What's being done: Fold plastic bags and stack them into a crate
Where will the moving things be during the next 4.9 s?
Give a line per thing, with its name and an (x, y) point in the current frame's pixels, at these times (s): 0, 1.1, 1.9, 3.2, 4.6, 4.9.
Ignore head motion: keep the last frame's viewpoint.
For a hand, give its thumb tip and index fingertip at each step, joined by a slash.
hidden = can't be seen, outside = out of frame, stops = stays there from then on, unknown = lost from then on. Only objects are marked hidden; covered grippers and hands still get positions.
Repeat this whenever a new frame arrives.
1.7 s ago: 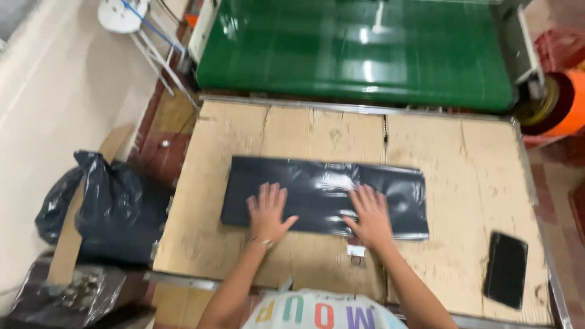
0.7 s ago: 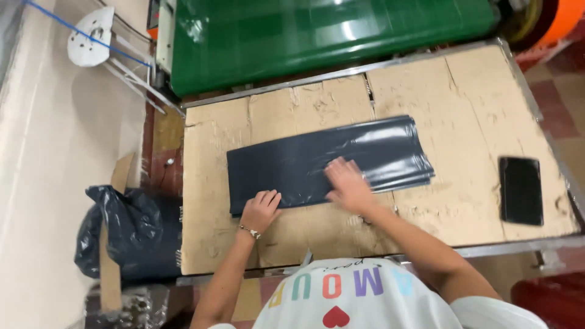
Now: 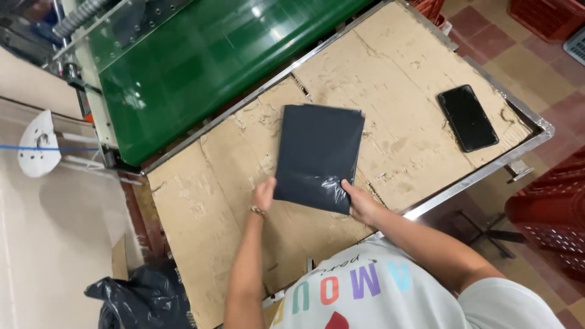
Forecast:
black plastic bag: (318, 157) (440, 175) outside outside hidden hidden
left hand: (268, 176)/(274, 182) (378, 180)/(374, 173) outside (456, 247)/(454, 236) (262, 214)/(263, 215) (264, 213)/(264, 215)
right hand: (334, 181)/(329, 189) (452, 209)/(470, 175) outside outside (331, 155)/(343, 146) (334, 157)/(343, 146)

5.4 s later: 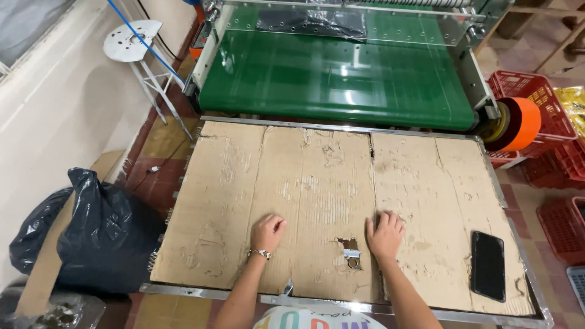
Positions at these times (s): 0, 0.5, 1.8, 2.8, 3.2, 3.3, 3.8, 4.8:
black plastic bag: (311, 22) hidden (304, 88) (282, 216) (304, 157) (306, 150) (316, 150) (315, 189)
left hand: (285, 220)/(282, 223) (292, 203)/(293, 205) (280, 123)/(292, 126) (271, 108)/(268, 109) (259, 78)/(251, 96) (249, 110)/(235, 106) (220, 200)/(219, 203) (283, 222)/(269, 197)
right hand: (367, 219)/(379, 214) (367, 221)/(376, 215) (367, 220)/(377, 214) (387, 258)/(389, 257) (413, 171)/(413, 177) (414, 173)/(403, 183) (398, 208)/(412, 193) (349, 226)/(358, 204)

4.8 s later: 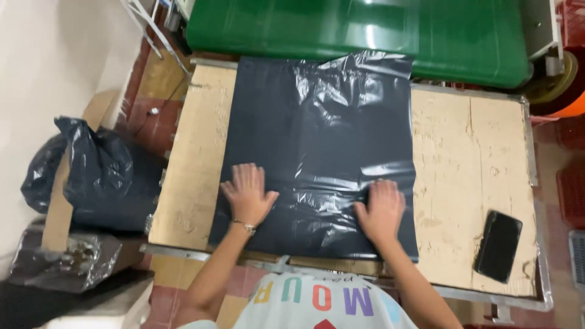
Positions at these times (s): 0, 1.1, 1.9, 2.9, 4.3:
black plastic bag: (320, 157) (325, 159) (326, 162) (332, 146) (324, 184)
left hand: (282, 199)/(267, 172) (326, 88)/(326, 80) (324, 113)/(333, 109) (287, 121)/(284, 101) (246, 135)/(246, 119)
right hand: (353, 206)/(366, 184) (336, 112)/(341, 102) (351, 117)/(352, 115) (351, 132)/(349, 114) (402, 141)/(400, 137)

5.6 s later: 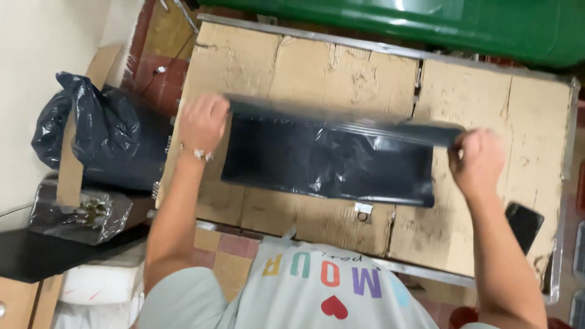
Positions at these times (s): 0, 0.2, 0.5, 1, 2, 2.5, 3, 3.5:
black plastic bag: (331, 154) (332, 157) (332, 160) (330, 162) (328, 159) (324, 170) (364, 169) (363, 172)
left hand: (220, 106)/(224, 109) (234, 168)/(234, 167) (237, 180)/(235, 188) (329, 192)/(329, 167) (256, 159)/(234, 130) (290, 223)/(284, 215) (315, 157)/(309, 156) (348, 143)/(343, 133)
right hand: (455, 142)/(458, 145) (421, 197)/(424, 197) (410, 199)/(411, 203) (309, 190)/(321, 159) (412, 169)/(443, 155) (291, 222)/(294, 206) (354, 213)/(356, 209) (356, 214)/(361, 210)

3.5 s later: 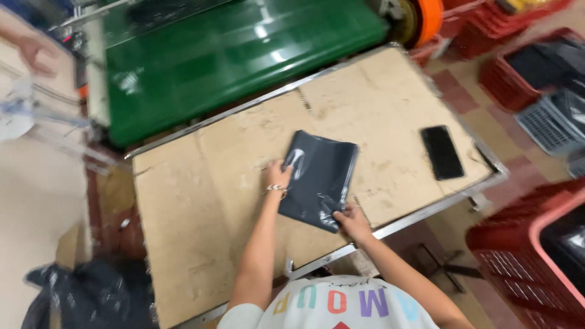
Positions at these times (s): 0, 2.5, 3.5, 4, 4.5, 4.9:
black plastic bag: (319, 180) outside hidden hidden hidden hidden
left hand: (291, 166)/(284, 162) (374, 271)/(376, 266) (235, 207)/(239, 206) (236, 207)/(237, 209) (236, 205)/(236, 207) (235, 147)/(235, 146)
right hand: (335, 213)/(338, 208) outside (309, 177)/(312, 157) stops

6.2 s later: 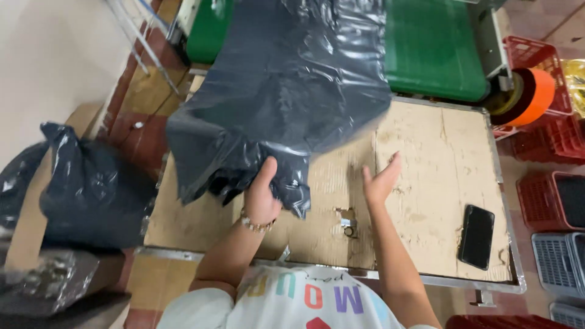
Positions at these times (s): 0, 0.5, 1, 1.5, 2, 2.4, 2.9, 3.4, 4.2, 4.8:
black plastic bag: (288, 96) (274, 171) (298, 120) (306, 130) (301, 155) (300, 150) (297, 157) (302, 159) (306, 177) (305, 183)
left hand: (272, 154)/(268, 146) (219, 105)/(212, 90) (216, 157)/(194, 155) (211, 187)/(206, 188) (281, 221)/(278, 205) (303, 192)/(302, 169) (299, 150)/(297, 129) (298, 143)/(298, 125) (192, 135)/(208, 121) (252, 131)/(252, 114)
right hand: (364, 169)/(398, 153) (376, 233)/(379, 237) (379, 183)/(380, 184) (389, 204)/(392, 204) (351, 228)/(355, 217) (313, 201)/(313, 181) (331, 130)/(339, 111) (365, 90)/(373, 84) (376, 142)/(372, 139) (349, 133)/(351, 116)

